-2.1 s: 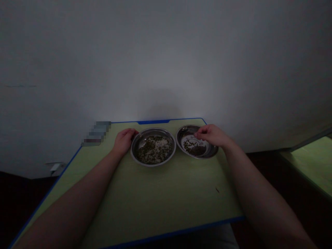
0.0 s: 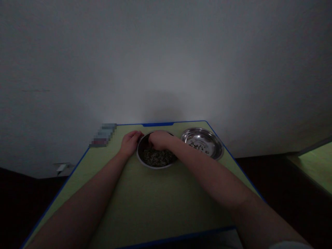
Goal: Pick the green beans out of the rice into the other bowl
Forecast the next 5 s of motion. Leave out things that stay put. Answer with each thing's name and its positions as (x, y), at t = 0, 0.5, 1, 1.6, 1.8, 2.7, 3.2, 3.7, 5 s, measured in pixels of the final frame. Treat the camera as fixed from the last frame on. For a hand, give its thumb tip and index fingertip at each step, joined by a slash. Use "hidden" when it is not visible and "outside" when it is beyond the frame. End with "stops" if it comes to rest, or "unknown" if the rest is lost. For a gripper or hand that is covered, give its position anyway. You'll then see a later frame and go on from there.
pinch of green mung beans: hidden (150, 143) (196, 132) (201, 138) (200, 138) (201, 141) (203, 137) stops
right hand: (153, 146)/(151, 146) (152, 144)/(151, 145) (197, 129)/(195, 133) (199, 137)/(202, 140) (198, 137)/(204, 143) (199, 141)/(202, 144) (201, 137)/(202, 140) (204, 136)/(205, 138) (201, 138)/(204, 142)

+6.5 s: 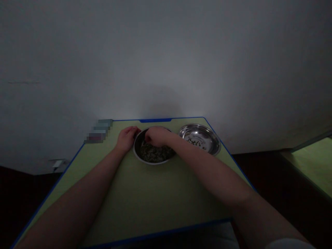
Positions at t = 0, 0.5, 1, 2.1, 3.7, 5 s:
pinch of green mung beans: hidden (146, 143) (146, 137) (198, 135) (202, 133) hidden
right hand: (150, 142)/(147, 142) (146, 144)/(147, 144) (146, 137)/(149, 141) (196, 135)/(198, 137) (203, 129)/(201, 133) (161, 141)/(160, 139)

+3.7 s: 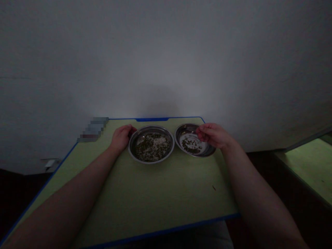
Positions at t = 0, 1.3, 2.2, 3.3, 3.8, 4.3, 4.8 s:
pinch of green mung beans: hidden hidden (145, 140) (153, 129) (192, 128) (198, 128) (196, 134)
right hand: (199, 128)/(197, 132) (157, 140)/(156, 139) (146, 141)/(145, 141) (151, 125)/(151, 132) (192, 124)/(193, 126) (199, 127)/(200, 126) (195, 136)/(195, 135)

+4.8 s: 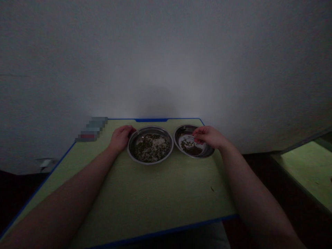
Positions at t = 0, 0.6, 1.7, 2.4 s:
right hand: (194, 138)/(193, 136) (197, 138)/(194, 138) (175, 139)/(172, 138) (144, 145)/(143, 143)

